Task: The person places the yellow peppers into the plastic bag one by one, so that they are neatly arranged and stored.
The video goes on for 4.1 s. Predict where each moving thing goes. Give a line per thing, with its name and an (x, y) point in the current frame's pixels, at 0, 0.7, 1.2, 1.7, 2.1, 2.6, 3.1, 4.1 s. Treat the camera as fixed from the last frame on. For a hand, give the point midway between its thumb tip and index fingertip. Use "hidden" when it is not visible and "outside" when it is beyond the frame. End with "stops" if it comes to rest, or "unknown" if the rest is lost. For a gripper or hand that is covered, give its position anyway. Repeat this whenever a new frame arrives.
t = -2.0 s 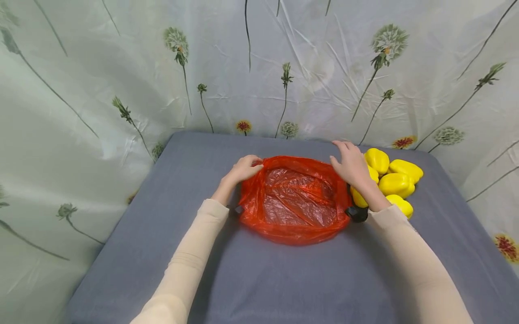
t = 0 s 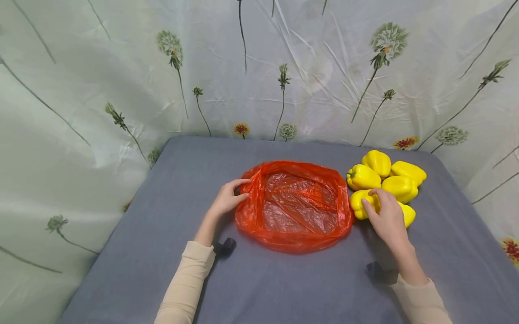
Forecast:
yellow bell pepper: (364, 204) (359, 210) (359, 212) (359, 200) (350, 196) (335, 191) (317, 185) (293, 183)
right hand: (367, 199) (357, 206) (354, 210) (358, 198) (349, 195) (333, 190) (318, 183) (294, 180)

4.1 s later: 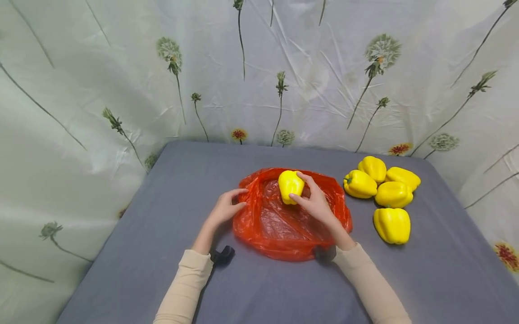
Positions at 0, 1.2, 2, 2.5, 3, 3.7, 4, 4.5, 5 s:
yellow bell pepper: (291, 187) (274, 187) stops
right hand: (292, 185) (273, 188) (271, 186) (281, 190) (296, 189) (325, 183) (338, 177) (360, 170) (367, 175)

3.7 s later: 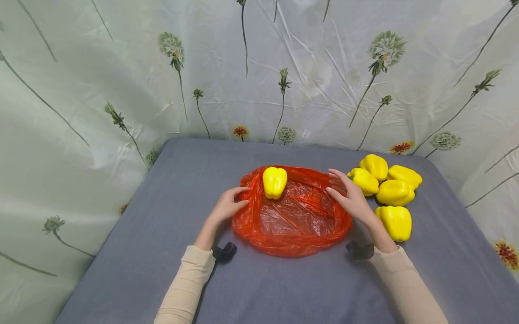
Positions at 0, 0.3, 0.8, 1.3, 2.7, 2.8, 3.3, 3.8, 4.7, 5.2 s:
right hand: (327, 180) (340, 175) (362, 168) (369, 173) (355, 183) (355, 183) (352, 184) (356, 184) (359, 178) (359, 175)

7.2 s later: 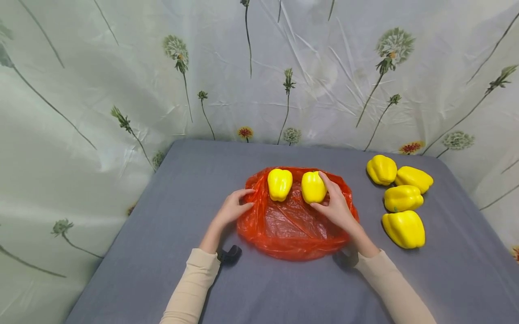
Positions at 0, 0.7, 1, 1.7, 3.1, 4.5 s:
yellow bell pepper: (314, 187) (305, 183) stops
right hand: (313, 188) (304, 183) (303, 184) (304, 187) (341, 193) (400, 211)

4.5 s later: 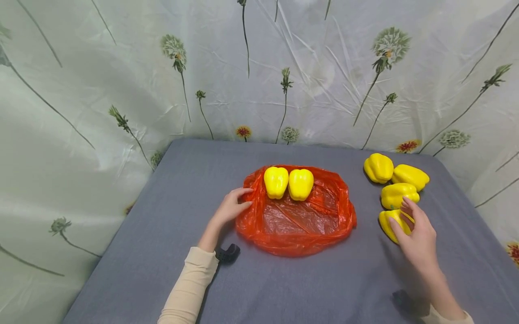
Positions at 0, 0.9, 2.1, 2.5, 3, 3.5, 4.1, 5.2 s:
yellow bell pepper: (397, 226) (399, 226) (394, 228) (390, 223) (379, 212) (362, 204) (340, 197) (327, 195)
right hand: (396, 209) (416, 217) (394, 226) (390, 222) (381, 211) (365, 204) (343, 197) (326, 194)

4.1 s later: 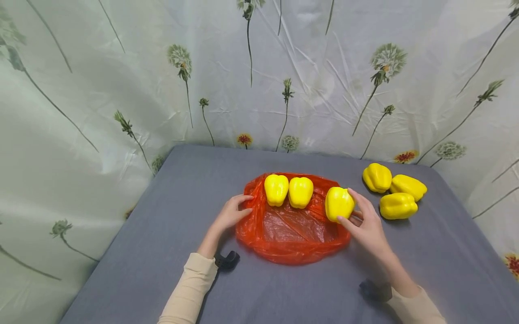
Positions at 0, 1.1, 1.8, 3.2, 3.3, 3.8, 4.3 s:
yellow bell pepper: (340, 204) (326, 202) stops
right hand: (342, 204) (325, 201) (326, 203) (331, 206) (333, 205) (343, 202) (357, 196)

